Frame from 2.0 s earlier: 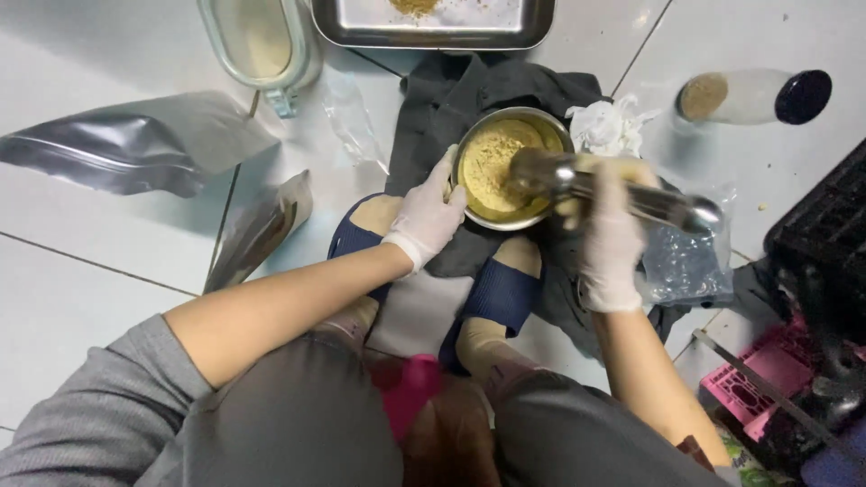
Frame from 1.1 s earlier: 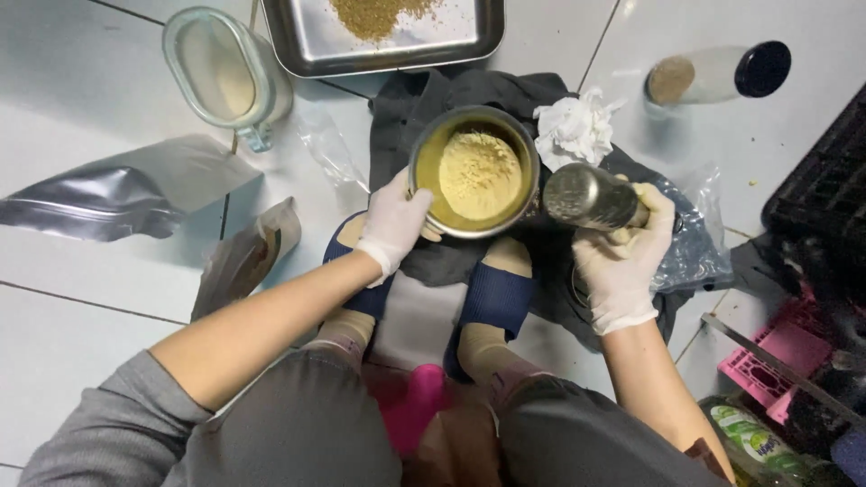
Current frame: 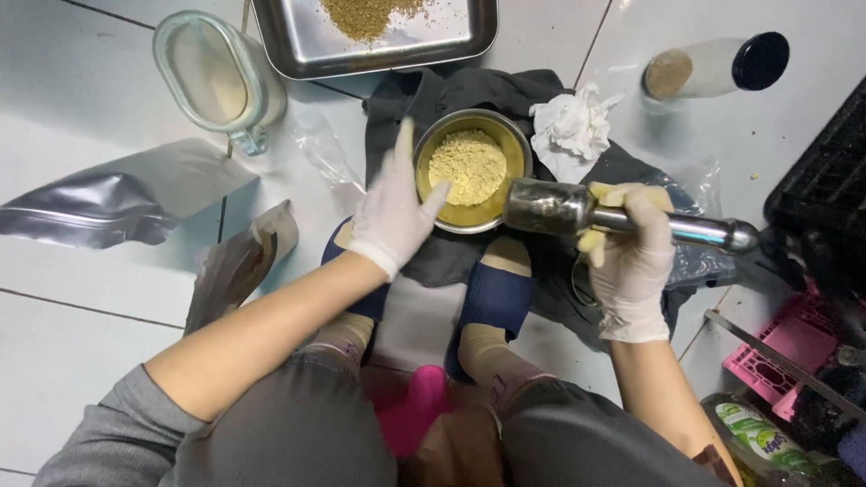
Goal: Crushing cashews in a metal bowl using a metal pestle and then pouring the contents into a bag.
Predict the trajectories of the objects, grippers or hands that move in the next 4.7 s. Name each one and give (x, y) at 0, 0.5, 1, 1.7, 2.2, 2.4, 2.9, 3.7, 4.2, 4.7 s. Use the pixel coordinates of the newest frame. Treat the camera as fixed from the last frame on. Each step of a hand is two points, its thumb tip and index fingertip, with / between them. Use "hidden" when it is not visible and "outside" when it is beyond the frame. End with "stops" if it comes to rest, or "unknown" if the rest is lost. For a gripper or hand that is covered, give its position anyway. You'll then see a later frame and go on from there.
metal pestle: (625, 221) (641, 230) (636, 229) (646, 235) (636, 226) (634, 229) (632, 227) (497, 205) (496, 194) (483, 204)
left hand: (440, 183)/(409, 128) (472, 183)/(490, 153) (456, 185)/(478, 148) (471, 191)/(482, 156) (466, 181)/(465, 180) (472, 184)/(466, 184) (466, 176)/(484, 141) (438, 207)/(423, 180) (436, 204)/(423, 182) (431, 205)/(410, 163)
right hand: (640, 195)/(627, 210) (656, 206)/(640, 218) (652, 204)/(635, 215) (663, 213)/(646, 223) (649, 203)/(632, 216) (647, 207)/(630, 218) (637, 203)/(623, 210) (493, 199)/(497, 190) (489, 183)/(490, 180) (477, 194)/(476, 197)

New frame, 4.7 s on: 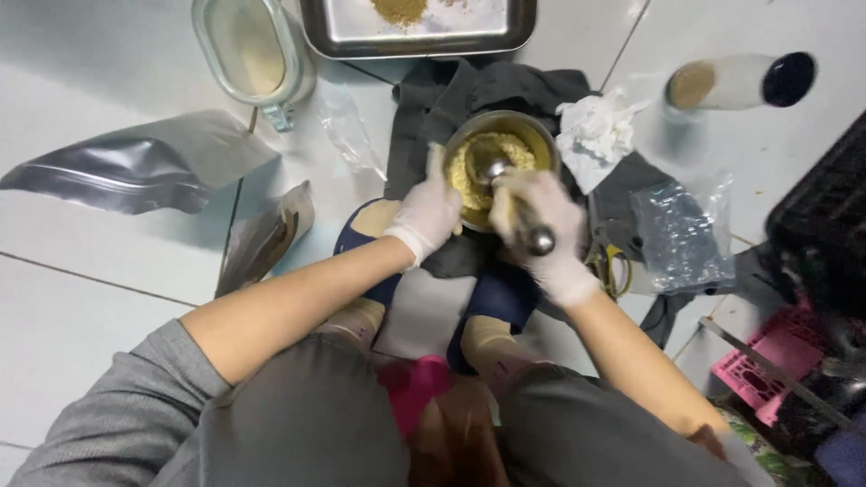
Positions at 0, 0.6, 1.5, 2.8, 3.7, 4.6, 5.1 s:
metal pestle: (510, 196) (543, 208) (504, 194) (525, 216) (501, 203) (493, 190) (500, 220)
left hand: (450, 194)/(431, 149) (451, 196)/(428, 152) (453, 196)/(430, 147) (458, 196)/(428, 143) (437, 183)/(409, 134) stops
right hand: (505, 186)/(504, 188) (524, 192)/(519, 192) (492, 188)/(489, 189) (503, 212)/(506, 206) (481, 207)/(488, 210) (470, 191)/(483, 200) (472, 215)/(485, 217)

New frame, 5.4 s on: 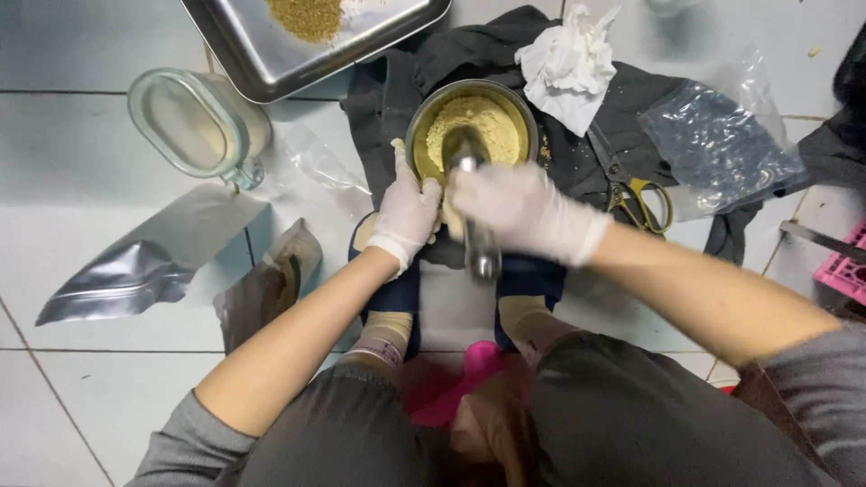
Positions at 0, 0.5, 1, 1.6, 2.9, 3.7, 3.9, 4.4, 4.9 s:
metal pestle: (474, 200) (485, 187) (489, 183) (497, 184) (514, 150) (515, 158) (501, 167) (517, 157) (486, 165)
left hand: (436, 188)/(398, 150) (446, 184)/(406, 144) (448, 184)/(408, 139) (457, 187)/(418, 142) (458, 183)/(424, 143) (461, 183)/(426, 144) (460, 184)/(428, 147) (458, 185)/(425, 144) (455, 186)/(419, 144)
right hand: (446, 204)/(462, 205) (455, 206)/(475, 208) (463, 195)/(479, 199) (467, 182)/(477, 173) (510, 138)/(534, 177) (522, 153)/(534, 183) (509, 147)/(524, 185) (521, 150)/(534, 184) (499, 148)/(494, 184)

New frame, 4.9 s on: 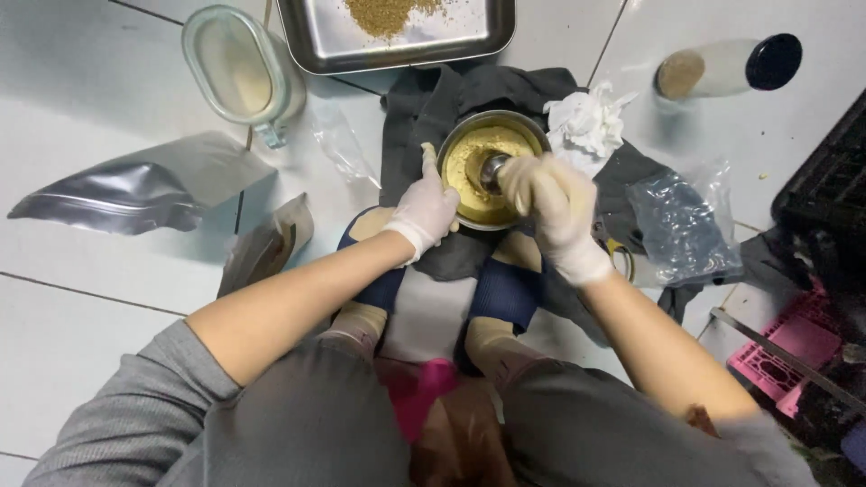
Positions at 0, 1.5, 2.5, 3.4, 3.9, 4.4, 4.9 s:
metal pestle: (522, 180) (512, 178) (547, 178) (527, 181) (552, 167) (606, 217) (599, 217)
left hand: (452, 194)/(423, 145) (456, 199)/(429, 150) (456, 191)/(427, 142) (455, 197)/(429, 150) (454, 191)/(431, 146) (451, 194)/(437, 142) (459, 184)/(424, 108)
right hand: (541, 169)/(522, 199) (539, 154)/(517, 210) (586, 169)/(551, 207) (566, 166)/(527, 197) (617, 146)/(588, 185) (701, 211)/(703, 238) (698, 214)/(694, 239)

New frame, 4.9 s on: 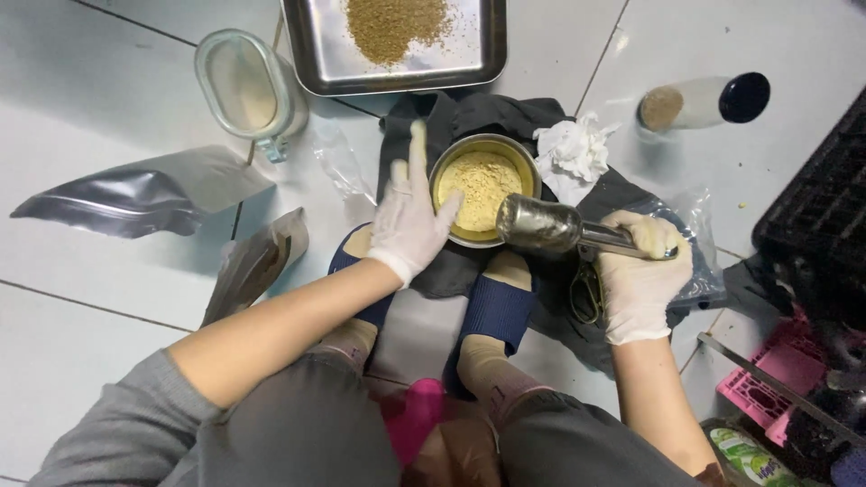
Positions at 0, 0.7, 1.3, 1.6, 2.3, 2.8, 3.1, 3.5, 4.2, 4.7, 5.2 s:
round metal bowl: (484, 189) (484, 189) (496, 141) (496, 13) outside outside (472, 6) (506, 146) (489, 175) (526, 149) outside
metal pestle: (587, 234) (572, 229) (627, 243) (622, 250) (618, 253) (623, 256) (624, 256) (626, 252) (623, 256) (627, 259) (615, 268)
left hand: (455, 201)/(423, 131) (489, 247)/(481, 177) (475, 205)/(487, 191) (457, 19)/(467, 27) outside outside (456, 72)/(450, 68) (475, 208)/(473, 206) (465, 204)/(474, 186) (480, 205)/(486, 196) outside
right hand: (679, 231)/(676, 254) (662, 230)/(654, 244) (732, 250)/(729, 279) (739, 242)/(732, 276) (728, 238)/(722, 269) (734, 245)/(722, 275) (737, 244)/(725, 272) (738, 242)/(729, 269) (737, 243)/(724, 271) (743, 247)/(728, 280) (732, 247)/(714, 286)

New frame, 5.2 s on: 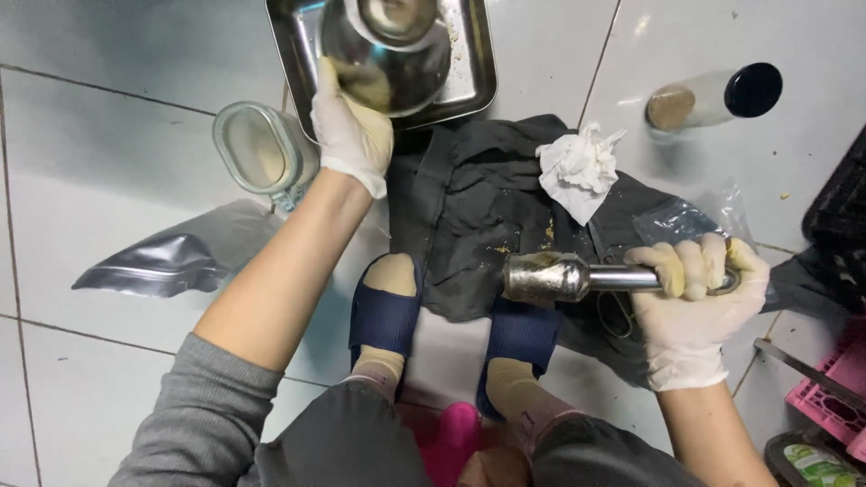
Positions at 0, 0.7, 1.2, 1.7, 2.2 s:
round metal bowl: (386, 49) (489, 211) (651, 381) stops
metal pestle: (617, 279) (643, 256) (636, 242) (738, 258) (650, 205)
left hand: (325, 60)/(340, 64) (476, 262)/(481, 258) (476, 278)/(485, 260) outside/(420, 437) outside/(360, 446)
right hand: (739, 243)/(727, 287) (775, 232)/(761, 278) (744, 249)/(731, 269) (832, 311)/(822, 330) (702, 253)/(695, 249)

